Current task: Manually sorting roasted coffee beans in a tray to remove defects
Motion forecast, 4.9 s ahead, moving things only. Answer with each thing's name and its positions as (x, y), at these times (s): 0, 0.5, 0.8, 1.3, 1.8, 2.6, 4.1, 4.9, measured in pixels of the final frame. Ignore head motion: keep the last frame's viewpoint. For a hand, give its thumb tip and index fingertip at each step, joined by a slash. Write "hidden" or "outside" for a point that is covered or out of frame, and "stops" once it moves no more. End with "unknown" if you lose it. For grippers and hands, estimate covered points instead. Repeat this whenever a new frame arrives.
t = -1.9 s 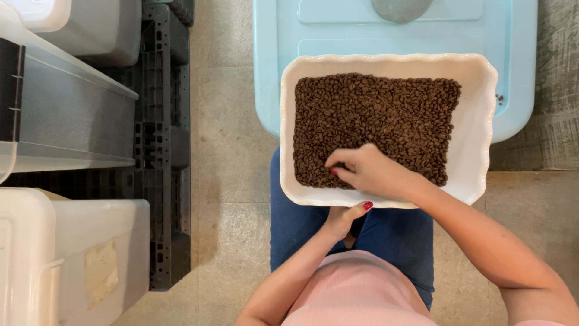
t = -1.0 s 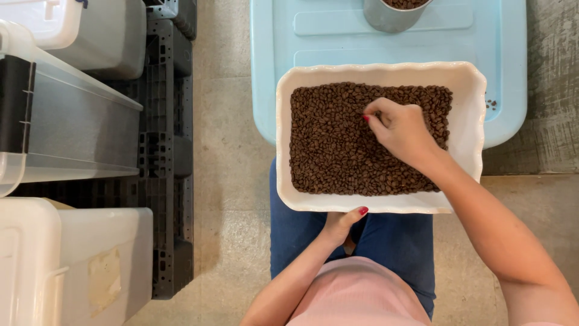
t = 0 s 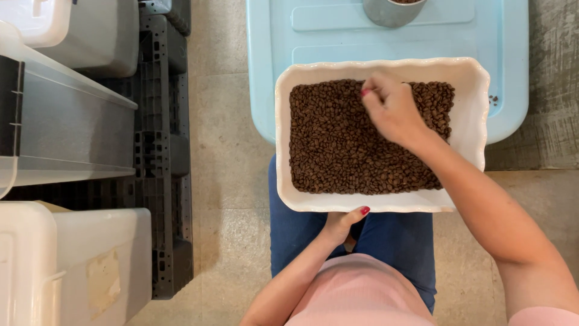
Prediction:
right hand: (369, 93)/(363, 96) (391, 122)/(376, 125) (382, 124)/(368, 115) (379, 166)/(369, 155) (421, 143)/(429, 149) (384, 144)/(377, 141) (349, 144)/(345, 148) (368, 149)/(341, 131)

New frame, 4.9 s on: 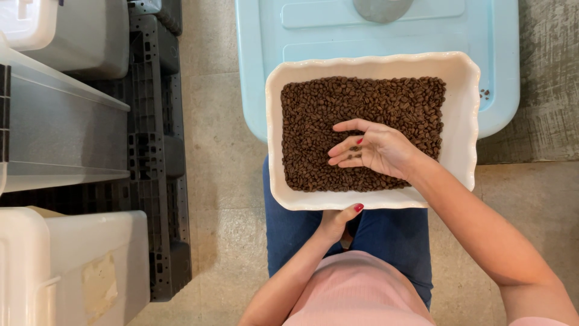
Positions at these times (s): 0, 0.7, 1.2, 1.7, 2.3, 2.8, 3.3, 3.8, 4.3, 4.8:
right hand: (362, 144)/(335, 128) (382, 141)/(371, 145) (381, 160)/(365, 160) (378, 143)/(362, 138) (407, 133)/(398, 131) (419, 146)/(410, 142) (412, 160)/(404, 153) (390, 143)/(384, 140) (387, 139)/(384, 139) (388, 130)/(386, 138)

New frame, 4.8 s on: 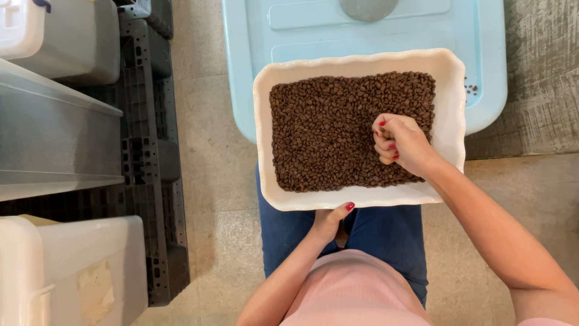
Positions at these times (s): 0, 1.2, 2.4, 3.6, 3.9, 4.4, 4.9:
right hand: (379, 127)/(377, 136) (325, 151)/(315, 150) (338, 148)/(325, 153) (303, 171)/(293, 165) (331, 154)/(321, 141) (407, 126)/(406, 107) (349, 130)/(341, 129)

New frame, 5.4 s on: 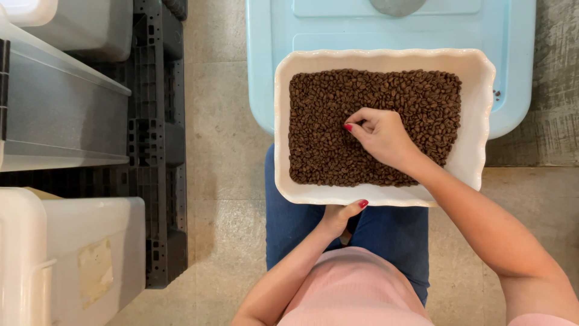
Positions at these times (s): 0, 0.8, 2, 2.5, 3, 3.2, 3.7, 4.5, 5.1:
right hand: (353, 126)/(347, 126) (362, 120)/(356, 124) (365, 166)/(356, 166) (364, 169)/(357, 170) (344, 162)/(336, 173) (325, 167)/(317, 173) (320, 167)/(311, 164) (347, 154)/(341, 158) (376, 128)/(370, 128)

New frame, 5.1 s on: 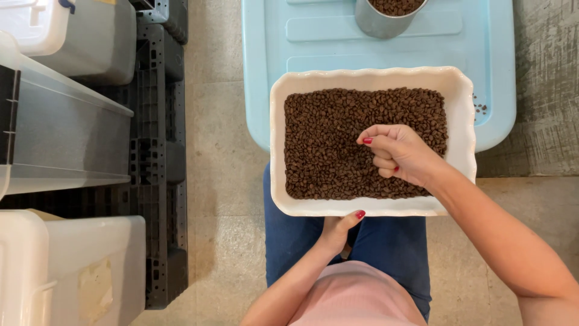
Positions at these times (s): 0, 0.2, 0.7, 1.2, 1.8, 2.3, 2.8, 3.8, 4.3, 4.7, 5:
white scalloped tray of coffee beans: (373, 142) (373, 143) (373, 143) (374, 144) (375, 147) (374, 148) (374, 147) (373, 145) (371, 156) stops
metal cup of coffee beans: (389, 14) (389, 14) (389, 14) (389, 14) (389, 14) (389, 14) outside (385, 28) (390, 37) stops
left hand: (364, 215)/(355, 194) (366, 214)/(356, 193) (365, 216)/(355, 197) (364, 218)/(355, 198) (364, 219)/(355, 200) (361, 220)/(355, 198) (359, 219)/(355, 193) (358, 217)/(356, 189) (353, 226)/(352, 203) (366, 227)/(348, 196) (364, 225)/(347, 197)
right hand: (367, 141)/(361, 142) (374, 132)/(369, 131) (369, 132)/(360, 131) (354, 139)/(346, 135) (353, 133)/(348, 132) (389, 41)/(388, 41) outside (388, 50)/(395, 43) (480, 175)/(476, 166) (468, 183)/(467, 177) (471, 183)/(471, 176)

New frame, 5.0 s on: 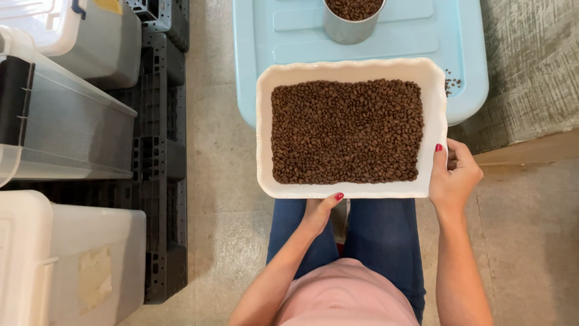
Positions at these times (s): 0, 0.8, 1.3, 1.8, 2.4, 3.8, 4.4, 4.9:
white scalloped tray of coffee beans: (352, 129) (352, 134) (346, 126) (346, 129) (353, 122) (353, 96) stops
left hand: (345, 196)/(330, 173) (347, 207)/(333, 188) (341, 196)/(340, 179) (337, 191)/(341, 181) (347, 214)/(353, 182) (333, 70)/(323, 84) (334, 89)/(323, 92) (331, 89)/(321, 93)
right hand: (440, 148)/(441, 142) (360, 102)/(357, 97) (362, 71)/(365, 69) (368, 64)/(368, 43) (428, 133)/(430, 121) (358, 118)/(349, 91) (375, 110)/(369, 109) (377, 134)/(372, 133)

